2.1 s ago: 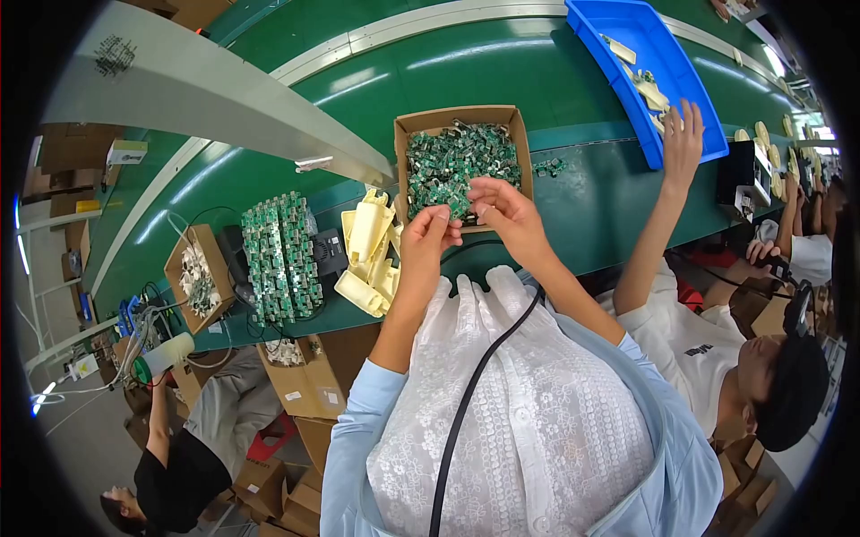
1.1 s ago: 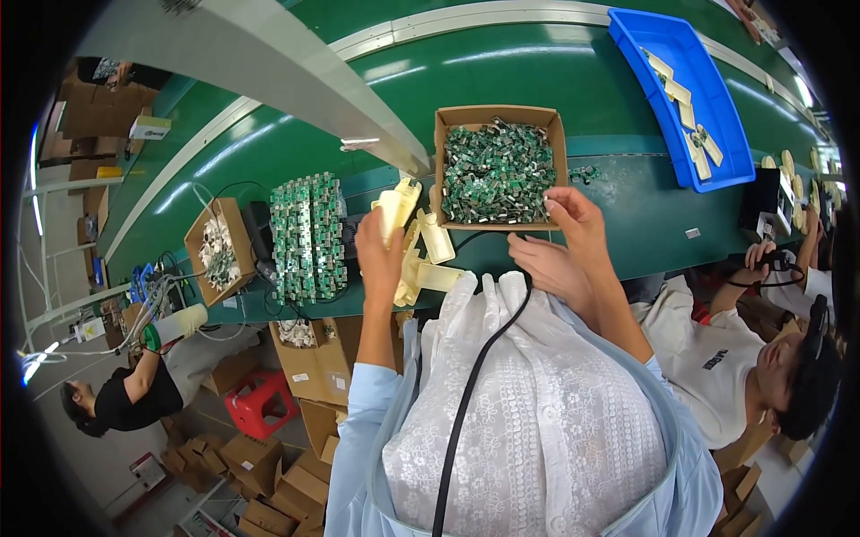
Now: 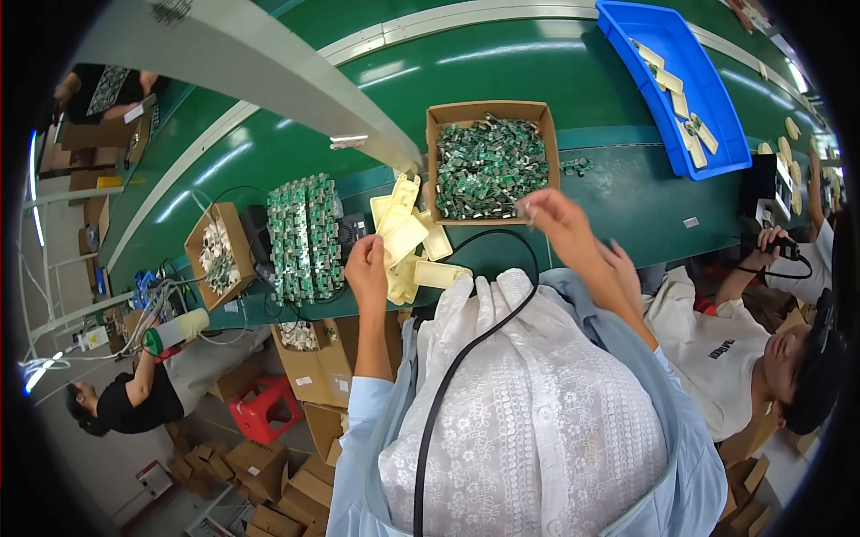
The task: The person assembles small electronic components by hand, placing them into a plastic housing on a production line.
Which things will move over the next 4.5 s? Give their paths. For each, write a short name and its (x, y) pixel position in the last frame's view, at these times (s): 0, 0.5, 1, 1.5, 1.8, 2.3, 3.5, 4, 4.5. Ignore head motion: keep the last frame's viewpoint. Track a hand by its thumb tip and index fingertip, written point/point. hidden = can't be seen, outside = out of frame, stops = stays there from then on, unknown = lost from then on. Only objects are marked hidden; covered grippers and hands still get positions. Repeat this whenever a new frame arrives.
bunch of cream plastic housings: (399, 226) (406, 211) (468, 207) (623, 195) (631, 194) stops
cream plastic housing: hidden hidden hidden hidden hidden (411, 276) (481, 245) (492, 258) (499, 260)
small green circuit board: (524, 212) (494, 241) (535, 246) (583, 255) (576, 250) (549, 242) (491, 243) (501, 236) (506, 234)
left hand: (378, 243)/(376, 241) (424, 235)/(386, 206) (484, 229)/(472, 204) (625, 213)/(603, 190) (449, 266)/(442, 242) (420, 289)/(386, 266) (449, 206)/(491, 193) (464, 214)/(510, 209) (472, 219)/(516, 222)
right hand: (532, 207)/(529, 203) (496, 238)/(493, 237) (539, 244)/(536, 241) (591, 254)/(586, 250) (582, 244)/(576, 242) (555, 232)/(549, 230) (502, 244)/(499, 231) (516, 236)/(513, 221) (524, 233)/(521, 218)

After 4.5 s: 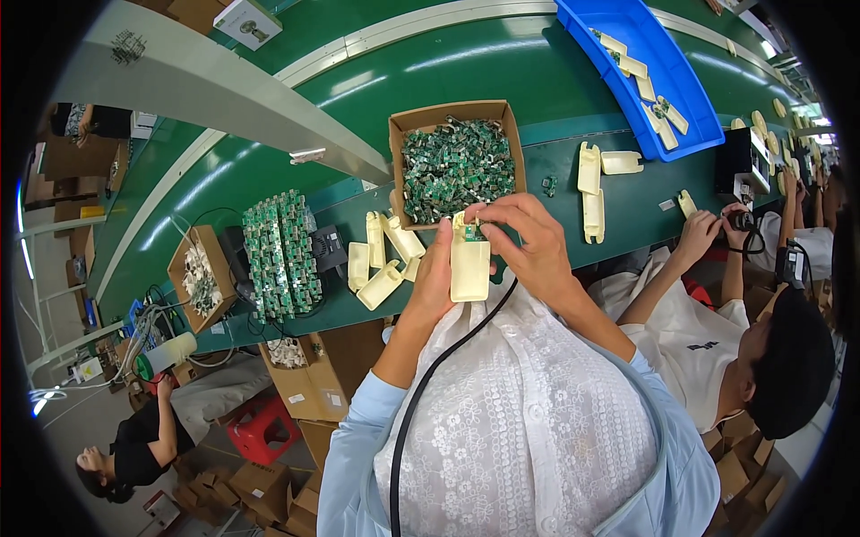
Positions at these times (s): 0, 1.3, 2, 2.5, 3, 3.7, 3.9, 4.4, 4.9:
cream plastic housing: (469, 259) (474, 265) (474, 258) (476, 255) (475, 264) (495, 255) (496, 251) (625, 209) (635, 204)
small green circuit board: (472, 232) (469, 231) (469, 230) (471, 227) (471, 235) (494, 235) (497, 232) (629, 192) (634, 188)
left hand: (439, 221)/(483, 221) (466, 237)/(477, 213) (452, 231)/(463, 209) (451, 228)/(464, 203) (448, 231)/(469, 212) (479, 232)/(489, 220) (482, 230)/(492, 216) (362, 237)/(350, 224) (370, 235)/(360, 224)
right hand: (490, 230)/(484, 215) (483, 239)/(477, 225) (483, 235)/(471, 208) (484, 235)/(473, 204) (481, 247)/(472, 219) (503, 241)/(498, 225) (510, 238)/(503, 224) (632, 195)/(630, 188) (558, 186)/(551, 173)

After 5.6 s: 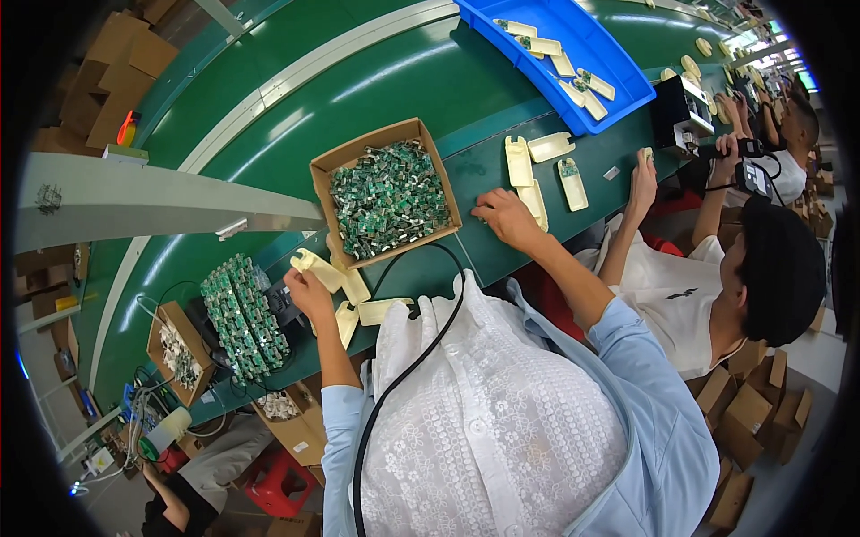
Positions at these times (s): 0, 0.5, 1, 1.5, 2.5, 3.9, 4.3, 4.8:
cream plastic housing: (318, 270) (363, 280) (415, 280) (415, 283) (411, 291) (413, 275) stops
small green circuit board: (480, 215) (480, 221) (408, 256) (406, 258) (399, 261) (404, 250) (402, 253) (410, 250)
left hand: (307, 271)/(298, 266) (353, 270)/(358, 245) (388, 258)/(410, 231) (392, 259)/(411, 233) (394, 264)/(403, 243) (390, 258)/(397, 233) (389, 258)/(399, 235) (396, 259)/(405, 236)
right hand: (488, 217)/(479, 211) (487, 218)/(486, 211) (428, 249)/(423, 235) (426, 251)/(420, 238) (418, 259)/(409, 241) (424, 257)/(416, 231) stops

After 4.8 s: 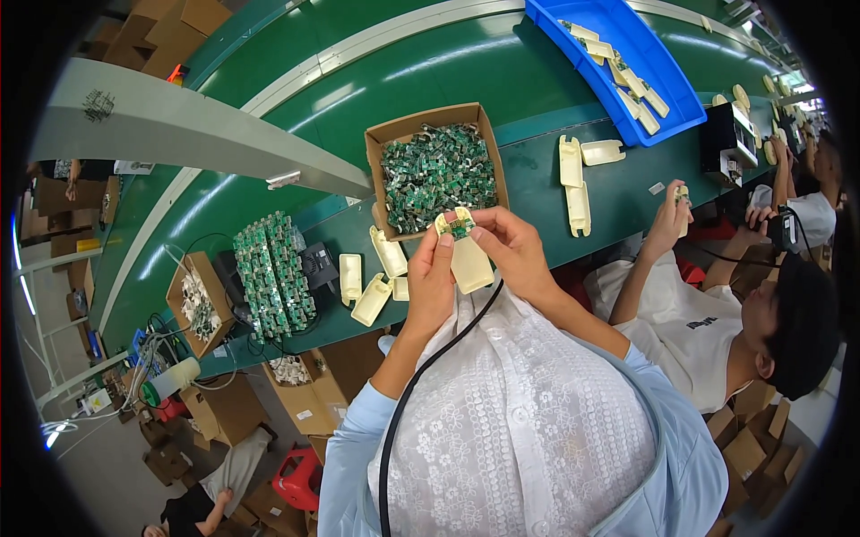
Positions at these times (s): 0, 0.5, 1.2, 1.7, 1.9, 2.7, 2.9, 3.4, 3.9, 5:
cream plastic housing: (466, 252) (468, 242) (468, 256) (466, 257) (468, 256) (467, 243) (458, 239) (483, 258) (475, 256) (531, 219)
small green circuit board: (460, 228) (460, 224) (469, 227) (465, 229) (465, 228) (458, 225) (450, 227) (478, 231) (492, 222) (535, 220)
left hand: (443, 236)/(454, 216) (447, 232)/(456, 210) (453, 236)/(465, 213) (449, 235)/(461, 214) (450, 234)/(463, 212) (454, 236)/(454, 210) (450, 239)/(447, 212) (462, 238)/(472, 218) (456, 238)/(466, 219) (369, 246)/(360, 238)
right hand: (473, 234)/(465, 218) (469, 251)/(473, 212) (482, 242)/(475, 215) (476, 239)/(468, 203) (479, 240)/(467, 204) (465, 264)/(470, 214) (458, 265)/(466, 215) (485, 244)/(478, 215) (501, 226)/(496, 200) (535, 225)/(537, 210)

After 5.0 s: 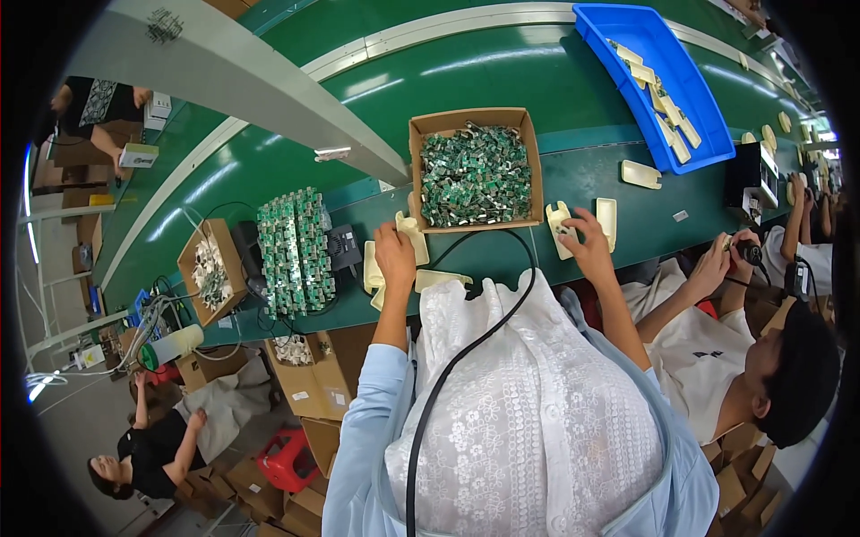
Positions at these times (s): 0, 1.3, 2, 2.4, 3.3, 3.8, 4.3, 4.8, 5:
cream plastic housing: (413, 240) (489, 267) (496, 268) (496, 273) (490, 273) (489, 264) (494, 262) stops
small green circuit board: (566, 231) (502, 237) (503, 242) hidden hidden (491, 238) stops
left hand: (399, 233)/(391, 224) (473, 242)/(484, 217) (483, 244)/(487, 217) (481, 246)/(484, 221) (474, 246)/(478, 222) stops
right hand: (564, 236)/(569, 222) (499, 251)/(496, 223) (502, 255)/(498, 230) (499, 259)/(494, 232) (494, 256)/(489, 227) (501, 247)/(491, 215) (505, 238)/(493, 213) stops

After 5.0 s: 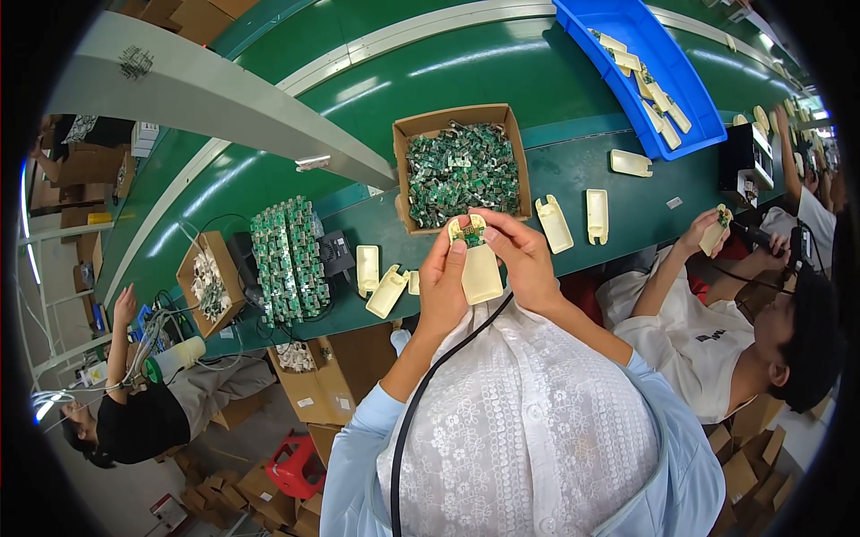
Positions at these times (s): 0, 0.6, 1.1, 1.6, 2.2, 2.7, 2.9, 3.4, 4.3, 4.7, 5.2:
cream plastic housing: (477, 260) (478, 259) (497, 217) (585, 153) (593, 159) stops
cream plastic housing: (414, 282) (414, 282) (414, 282) (445, 281) (414, 263) (436, 240) (435, 239) (411, 237) (427, 250) (439, 243) (436, 247)
small green circuit board: (470, 235) (471, 234) (489, 204) (584, 143) stops
small green circuit board: hidden hidden hidden hidden hidden hidden hidden hidden (479, 191) (478, 201) (457, 226)
left hand: (456, 241)/(464, 217) (454, 239)/(464, 217) (440, 231)/(446, 211) (431, 280)/(434, 267) (419, 259)/(416, 243) (435, 249)/(426, 220) (432, 249)/(424, 220) (414, 244)/(405, 211) (411, 230)/(422, 214) (434, 223)/(441, 207) (445, 225)/(451, 209)
right hand: (485, 233)/(472, 215) (484, 240)/(472, 214) (496, 239)/(511, 190) (578, 160)/(598, 140) (548, 229)/(556, 214) (521, 244)/(522, 230) (480, 217)/(474, 204) (474, 197)/(473, 190) (486, 194)/(478, 181) (479, 196)/(478, 197) (474, 222)/(466, 208)

